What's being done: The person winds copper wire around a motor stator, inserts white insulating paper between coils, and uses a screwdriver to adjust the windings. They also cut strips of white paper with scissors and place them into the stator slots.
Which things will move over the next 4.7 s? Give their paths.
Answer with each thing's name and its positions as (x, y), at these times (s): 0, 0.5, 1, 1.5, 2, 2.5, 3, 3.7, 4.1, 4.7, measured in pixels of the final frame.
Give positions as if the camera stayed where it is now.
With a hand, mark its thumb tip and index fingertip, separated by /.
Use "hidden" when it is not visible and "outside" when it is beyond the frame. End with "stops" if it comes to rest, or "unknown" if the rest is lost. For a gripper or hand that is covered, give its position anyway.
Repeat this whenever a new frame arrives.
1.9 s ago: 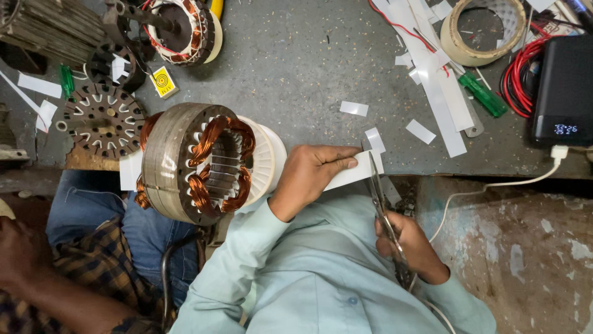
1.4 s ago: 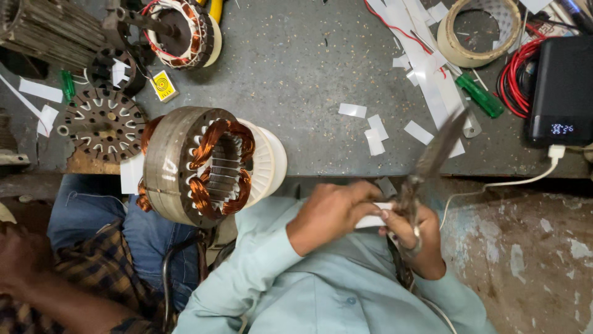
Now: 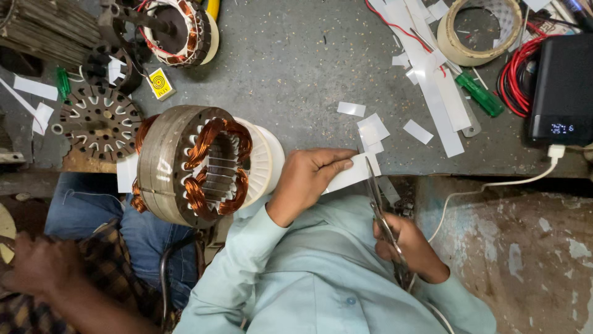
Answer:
large metal scissors: (380, 212) (379, 209) (415, 184) (375, 212) (375, 212) (372, 210) (380, 205) (364, 214) (365, 208) (414, 187)
white paper strip: (351, 172) (339, 168) (362, 195) (344, 170) (339, 169) (349, 172) (343, 186) (343, 167) (339, 165) (367, 206)
left hand: (347, 164)/(349, 153) (341, 159)/(342, 148) (351, 191)/(356, 179) (336, 167)/(339, 154) (334, 163)/(338, 150) (345, 166)/(346, 157) (346, 175)/(344, 167) (338, 167)/(338, 153) (335, 165)/(335, 152) (351, 209)/(356, 198)
right hand: (378, 249)/(381, 237) (378, 236)/(380, 235) (391, 215)/(386, 213) (369, 246)/(373, 237) (373, 245)/(380, 242) (370, 246)/(375, 236) (370, 233)/(374, 229) (367, 251)/(362, 238) (363, 243)/(369, 237) (383, 215)/(382, 211)

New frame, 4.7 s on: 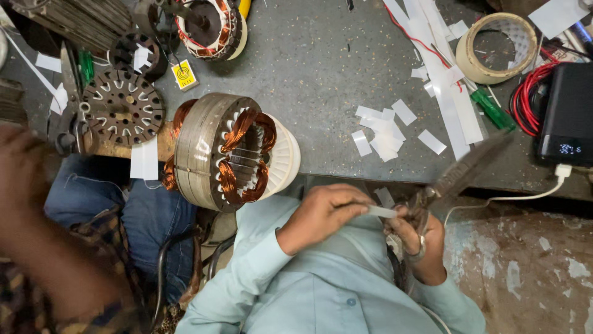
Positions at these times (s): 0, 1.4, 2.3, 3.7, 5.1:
large metal scissors: (426, 197) (375, 218) (384, 215) (431, 186) (516, 205)
white paper strip: (381, 212) (361, 172) (373, 162) (393, 180) hidden
left hand: (369, 212)/(374, 202) (353, 172)/(354, 158) (369, 160)/(370, 144) (387, 175)/(394, 163) (438, 160)/(457, 135)
right hand: (395, 222)/(392, 218) (371, 256)/(375, 245) (381, 250)/(377, 239) (400, 216)/(403, 220) (455, 215)/(467, 217)

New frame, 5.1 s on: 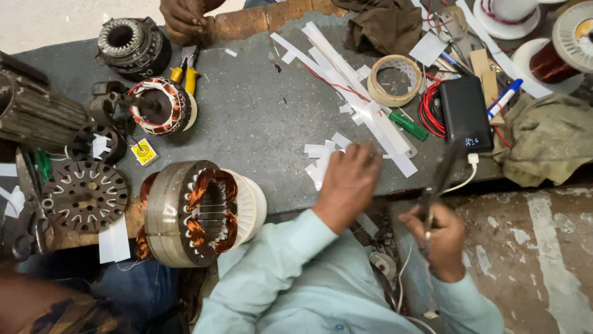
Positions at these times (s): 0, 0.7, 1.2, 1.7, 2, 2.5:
large metal scissors: (432, 193) (358, 136) (342, 130) stops
copper-wound motor stator: (188, 213) (188, 213) (188, 213) (173, 209) (187, 197) (200, 196)
left hand: (368, 176)/(375, 153) (336, 186)/(330, 149) (225, 283)/(201, 246) (217, 245)/(201, 225) (222, 275)/(183, 215) (227, 277)/(202, 219)
right hand: (401, 217)/(411, 216) (375, 165)/(380, 146) (287, 228)/(276, 196) (246, 220)/(239, 186) (242, 235)/(243, 201) (243, 236)/(245, 197)

